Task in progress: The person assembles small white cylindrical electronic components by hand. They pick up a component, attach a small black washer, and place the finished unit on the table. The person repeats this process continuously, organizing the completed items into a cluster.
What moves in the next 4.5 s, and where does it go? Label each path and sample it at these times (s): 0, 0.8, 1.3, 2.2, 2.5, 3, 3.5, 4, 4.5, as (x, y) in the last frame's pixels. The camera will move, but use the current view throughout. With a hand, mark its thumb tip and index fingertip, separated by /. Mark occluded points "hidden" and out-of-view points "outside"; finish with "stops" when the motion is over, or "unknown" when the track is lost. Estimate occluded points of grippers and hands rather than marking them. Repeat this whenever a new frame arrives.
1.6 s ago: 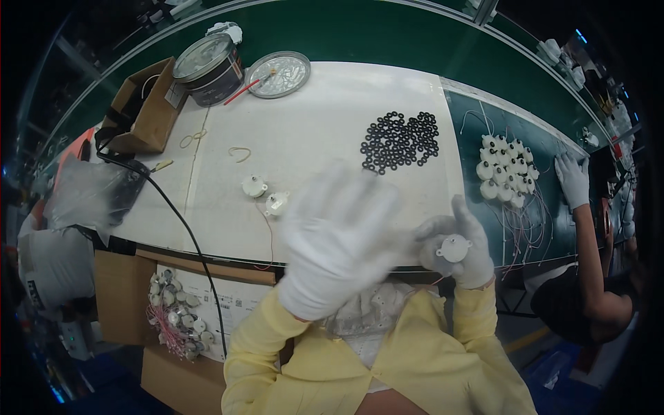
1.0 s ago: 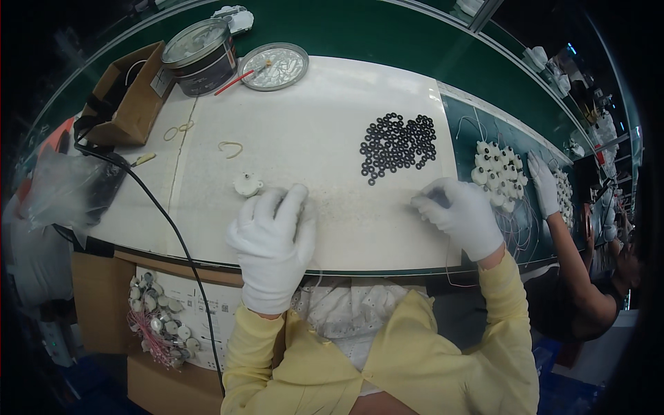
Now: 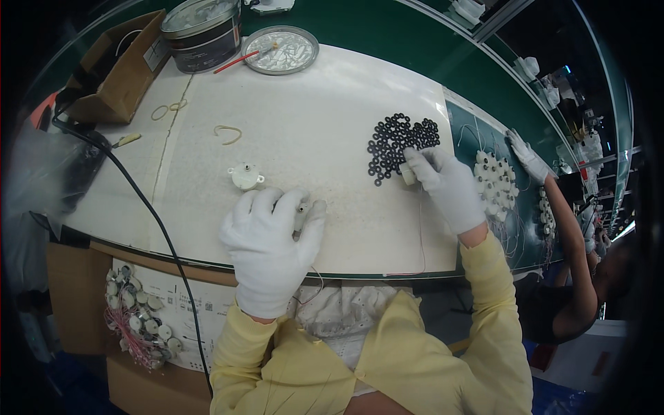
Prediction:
white cylindrical motor with wires: (409, 173) (418, 219) (441, 213) (503, 222) (500, 214) hidden hidden hidden hidden
white cylindrical motor with wires: (301, 212) (303, 213) (296, 216) (282, 218) (279, 225) (364, 232) (455, 238) (437, 220) (411, 181)
white cylindrical motor with wires: (246, 176) (246, 176) (246, 176) (246, 176) (246, 176) (246, 176) (248, 190) (298, 205) (298, 205)
left hand: (313, 209)/(301, 200) (314, 208)/(301, 201) (306, 209)/(294, 199) (291, 217)/(284, 193) (279, 220)/(281, 198) (435, 266)/(455, 243) (256, 180)/(246, 170) (305, 203)/(296, 193) (303, 204)/(296, 193)
right hand: (407, 153)/(409, 168) (409, 220)/(419, 215) (442, 203)/(453, 193) (500, 230)/(507, 215) (499, 222)/(504, 211) (466, 241)/(406, 227) (465, 229)/(431, 220) (425, 218)/(429, 198) (414, 182)/(406, 165)

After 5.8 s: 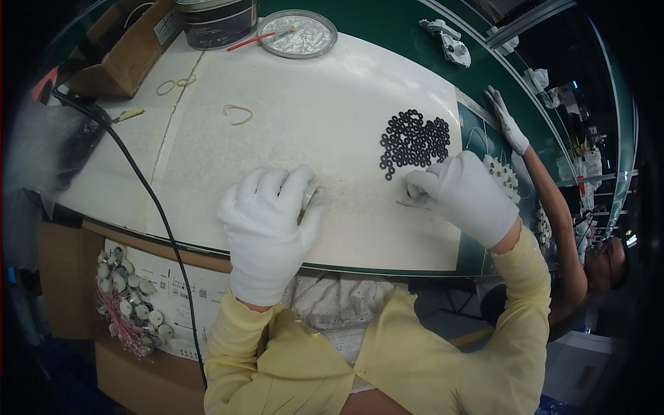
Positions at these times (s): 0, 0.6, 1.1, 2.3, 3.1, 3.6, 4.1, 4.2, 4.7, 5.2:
white cylindrical motor with wires: (415, 190) (416, 190) (415, 192) (420, 190) (429, 236) (514, 220) (505, 208) (505, 208) hidden hidden
white cylindrical motor with wires: (309, 196) (305, 195) (305, 195) (304, 196) (285, 192) (274, 190) (268, 189) (267, 189) (374, 219) (466, 246)
small black washer: hidden (409, 191) (408, 193) hidden (433, 231) (517, 219) (507, 205) hidden hidden hidden
left hand: (314, 194)/(305, 181) (312, 190)/(304, 179) (307, 192)/(303, 179) (309, 191)/(303, 180) (289, 190)/(287, 170) (274, 188)/(274, 170) (270, 188)/(270, 170) (269, 188)/(270, 169) (381, 285)/(410, 269) (316, 270)/(323, 253)
right hand: (425, 195)/(422, 186) (424, 198)/(418, 185) (421, 202)/(420, 186) (430, 196)/(420, 182) (431, 243)/(442, 223) (514, 228)/(517, 209) (520, 209)/(519, 189) (514, 204)/(510, 186) (542, 237)/(530, 209) (477, 210)/(461, 248)

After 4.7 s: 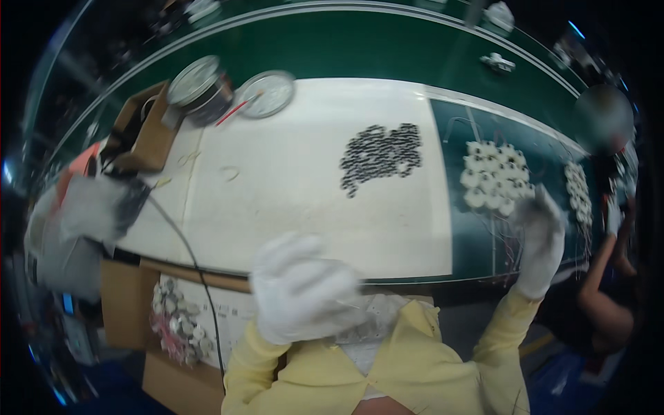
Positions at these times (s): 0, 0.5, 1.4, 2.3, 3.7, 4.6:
white cylindrical motor with wires: (343, 234) (448, 243) (426, 258) (415, 259) hidden hidden
bundle of white motors with pink wires: (178, 322) (178, 322) (163, 335) (246, 188) (207, 187) (207, 187)
left hand: (344, 292)/(351, 273) (295, 282)/(288, 266) (132, 344)/(139, 342) (176, 143)/(190, 148) (171, 305)/(175, 318) outside
right hand: (552, 213)/(530, 183) (454, 204)/(441, 248) (439, 218)/(423, 264) (430, 219)/(403, 257) (452, 214)/(431, 227) (433, 188)/(415, 204)

